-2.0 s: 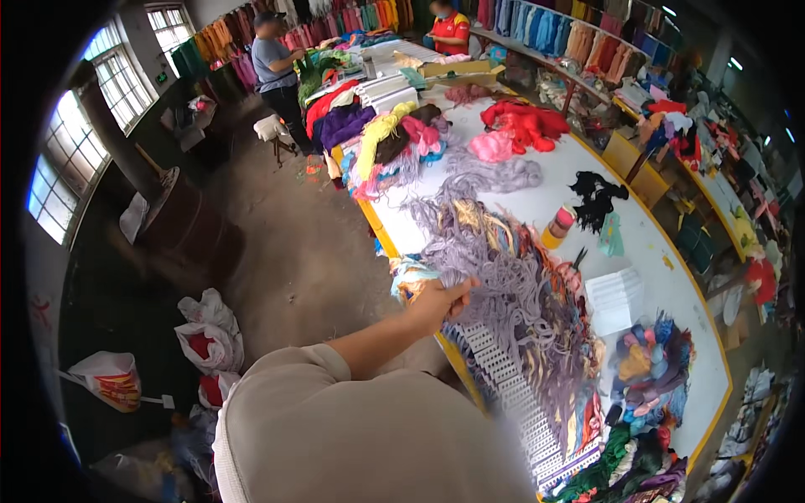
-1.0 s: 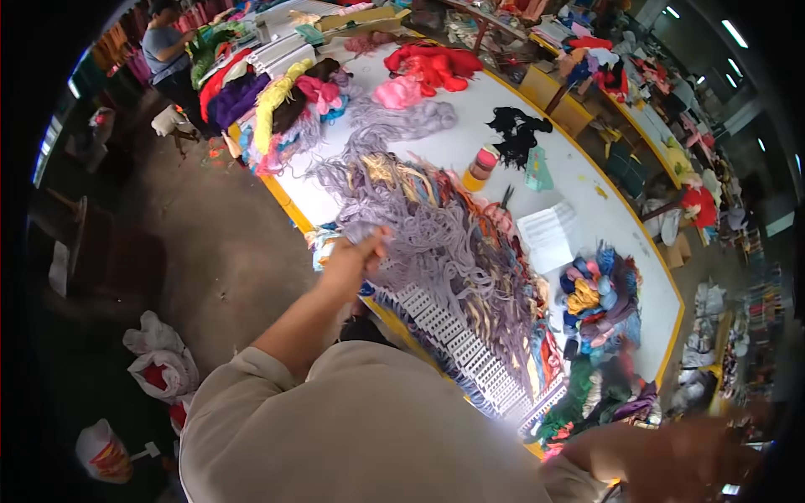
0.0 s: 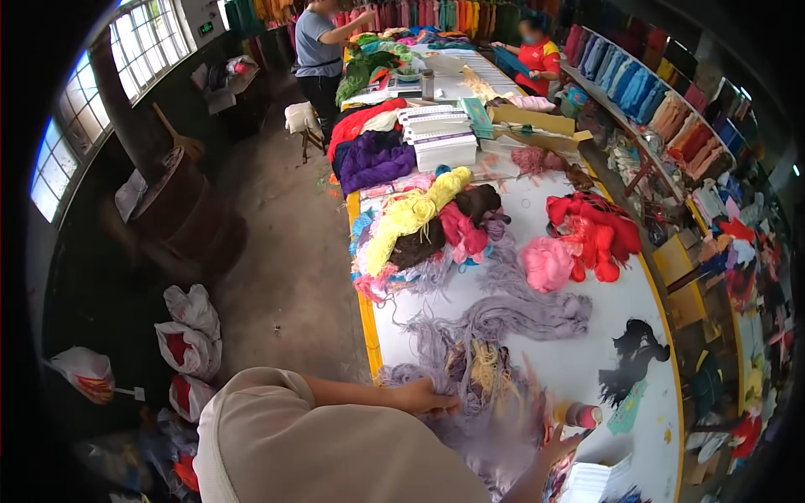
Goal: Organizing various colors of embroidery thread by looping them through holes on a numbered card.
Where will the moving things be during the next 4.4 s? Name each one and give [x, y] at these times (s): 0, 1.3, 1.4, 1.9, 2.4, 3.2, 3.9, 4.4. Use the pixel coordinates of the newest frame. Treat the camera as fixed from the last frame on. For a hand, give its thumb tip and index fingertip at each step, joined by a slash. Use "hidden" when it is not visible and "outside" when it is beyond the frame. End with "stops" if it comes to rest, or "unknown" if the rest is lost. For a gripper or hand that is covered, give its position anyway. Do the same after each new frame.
translucent pink water bottle: [572, 414] [578, 419] [582, 416] [446, 485] outside outside hidden hidden
pink bottle lid with cream strap: [590, 416] [595, 423] [595, 421] [439, 495] outside [344, 447] [358, 472] [362, 487]
bundle of lavender embroidery thread: [421, 377] [427, 378] [433, 375] [432, 435] [327, 477] [324, 410] [344, 427] [351, 439]
left hand: [459, 401]/[457, 409] [467, 396]/[475, 396] [465, 390]/[481, 383] [434, 474]/[478, 447] outside/[373, 495] [337, 425]/[356, 414] [356, 446]/[375, 439] [362, 458]/[385, 451]
right hand: [561, 426]/[583, 434] [574, 418]/[598, 423] [572, 417]/[599, 420] [437, 483]/[455, 469] outside/[395, 497] outside unknown

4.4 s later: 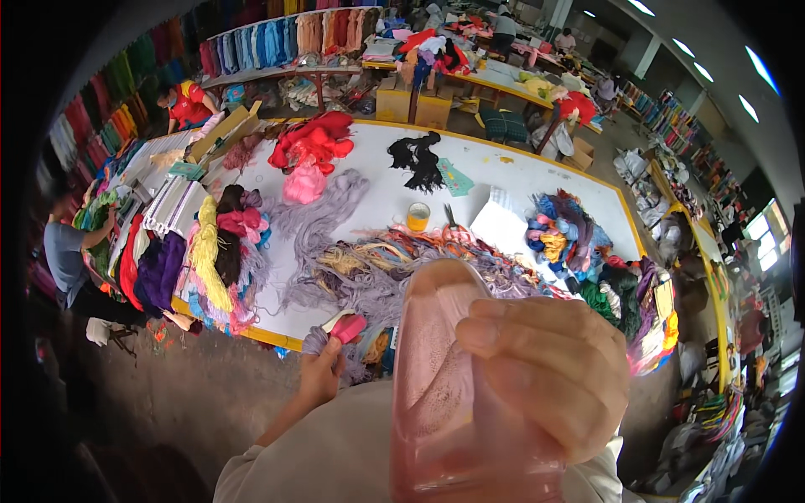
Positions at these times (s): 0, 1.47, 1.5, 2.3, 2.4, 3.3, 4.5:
translucent pink water bottle: [455, 390] [458, 339] [458, 339] [451, 334] [451, 333] [460, 328] [458, 326]
pink bottle lid with cream strap: [347, 328] [357, 334] [358, 333] [359, 331] [358, 333] [359, 334] [364, 327]
bundle of lavender embroidery thread: [317, 341] [324, 349] [324, 349] [325, 348] [324, 350] stops
left hand: [334, 336]/[342, 323] [344, 342]/[349, 338] [343, 343]/[348, 338] [349, 338]/[355, 336] [348, 338]/[354, 336] [352, 336]/[363, 333] [355, 338]/[362, 338]
right hand: [436, 387]/[506, 363] [446, 379]/[467, 298] [443, 379]/[463, 297] [436, 373]/[452, 290] [432, 374]/[451, 289] [444, 370]/[464, 285] [448, 340]/[457, 292]

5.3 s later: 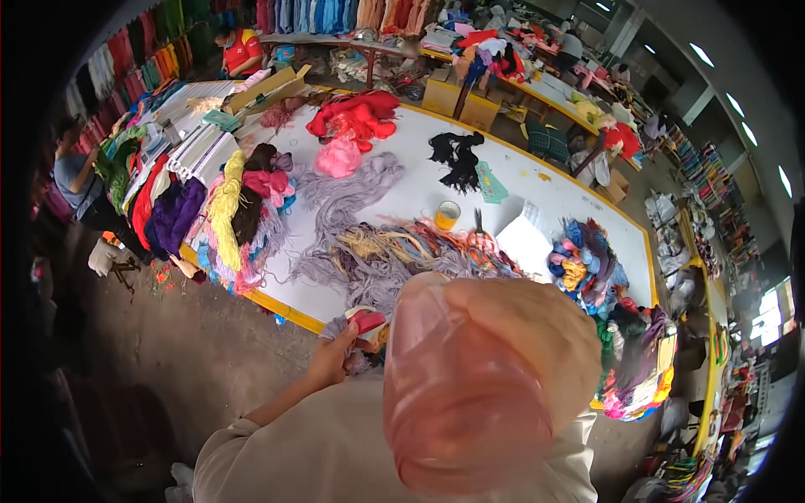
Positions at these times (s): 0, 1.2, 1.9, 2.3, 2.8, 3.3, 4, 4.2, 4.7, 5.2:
translucent pink water bottle: [455, 384] [566, 452] [399, 296] [388, 239] [386, 212] [404, 198] [445, 184] [447, 195] [448, 183] [447, 186]
pink bottle lid with cream strap: [366, 321] [362, 314] [395, 262] [386, 204] [385, 188] [418, 191] [457, 177] [457, 190] [453, 177] [457, 174]
bundle of lavender embroidery thread: [336, 331] [328, 322] [331, 290] [339, 243] [347, 223] [343, 199] [345, 219] [371, 202] [430, 204] [435, 204]
left hand: [359, 325]/[367, 323] [347, 315]/[351, 310] [388, 339]/[393, 267] [378, 285]/[392, 232] [385, 249]/[385, 203] [371, 213]/[370, 186] [364, 235]/[366, 214] [397, 216]/[393, 189] [449, 216]/[446, 187] [454, 220]/[459, 204]
right hand: [425, 396]/[495, 304] [451, 374]/[605, 326] [389, 333]/[402, 274] [383, 289]/[397, 240] [380, 262]/[395, 218] [402, 240]/[426, 220] [449, 203]/[466, 200] [447, 216]/[465, 213] [456, 214]/[472, 192] [451, 212]/[464, 194]

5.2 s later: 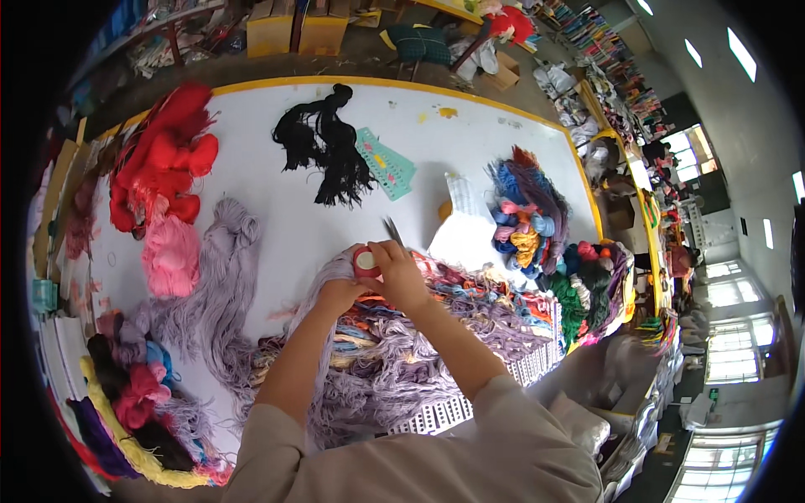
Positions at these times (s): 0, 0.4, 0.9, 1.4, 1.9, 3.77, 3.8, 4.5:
bundle of lavender embroidery thread: [335, 270] [338, 270] [292, 372] [300, 449] [334, 457] [324, 493] [325, 492] [342, 480]
left hand: [373, 284]/[367, 251] [373, 284]/[370, 251] [303, 393]/[310, 392] [323, 452]/[329, 444] [362, 460]/[362, 452] [349, 498]/[345, 477] [350, 498]/[346, 478] [330, 472]/[316, 437]
right hand: [366, 282]/[373, 245] [363, 275]/[387, 252] [353, 281]/[388, 238] [402, 402]/[410, 381] [405, 479]/[393, 465] [417, 493]/[417, 485] [417, 493]/[415, 484] [490, 485]/[470, 482]

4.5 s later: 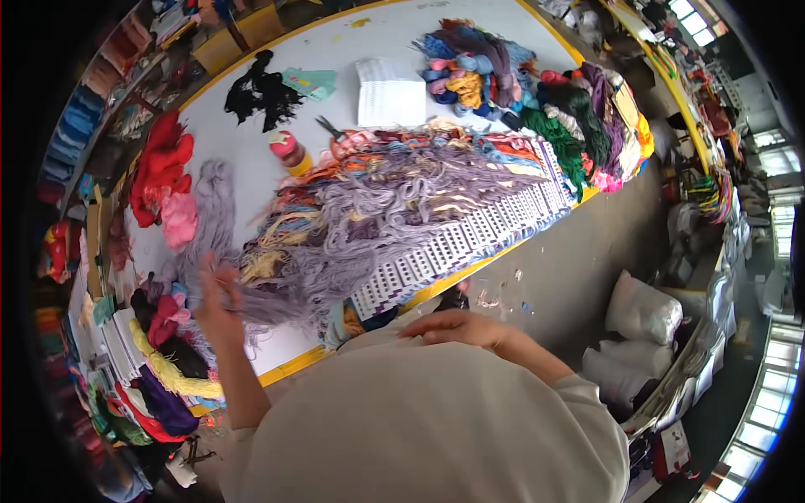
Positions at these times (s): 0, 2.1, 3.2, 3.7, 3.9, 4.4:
bundle of lavender embroidery thread: [233, 299] [367, 269] [420, 213] [388, 229] stops
left hand: [203, 272]/[212, 256] [406, 238]/[401, 235] [444, 192]/[442, 174] [382, 211]/[406, 187] [406, 212]/[421, 188] [414, 209]/[427, 185]
right hand: [426, 338]/[407, 336] [470, 168]/[468, 157] [461, 184]/[453, 184] [436, 184]/[431, 189] [431, 204]/[424, 207] [433, 208]/[431, 208]

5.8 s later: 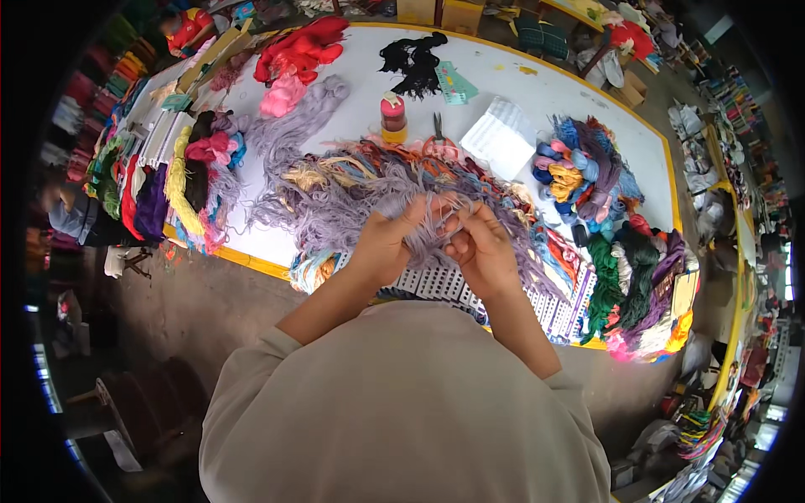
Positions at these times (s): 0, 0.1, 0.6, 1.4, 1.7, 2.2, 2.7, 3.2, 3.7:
bundle of lavender embroidery thread: [400, 209] [401, 207] [401, 201] [386, 215] [295, 192] [205, 249] [273, 237] [263, 267] [259, 266]
left hand: [422, 201]/[441, 198] [418, 199]/[441, 199] [430, 208]/[442, 208] [399, 190]/[411, 194] [241, 160]/[242, 153] [144, 225]/[149, 216] [321, 253]/[301, 188] [306, 264]/[283, 217] [309, 266]/[287, 220]
right hand: [466, 213]/[462, 212] [458, 215]/[454, 215] [451, 219]/[449, 216] [475, 213]/[471, 217] [568, 231]/[560, 236] [651, 265]/[646, 262] [364, 242]/[360, 163] [309, 270]/[296, 201] [310, 270]/[297, 204]

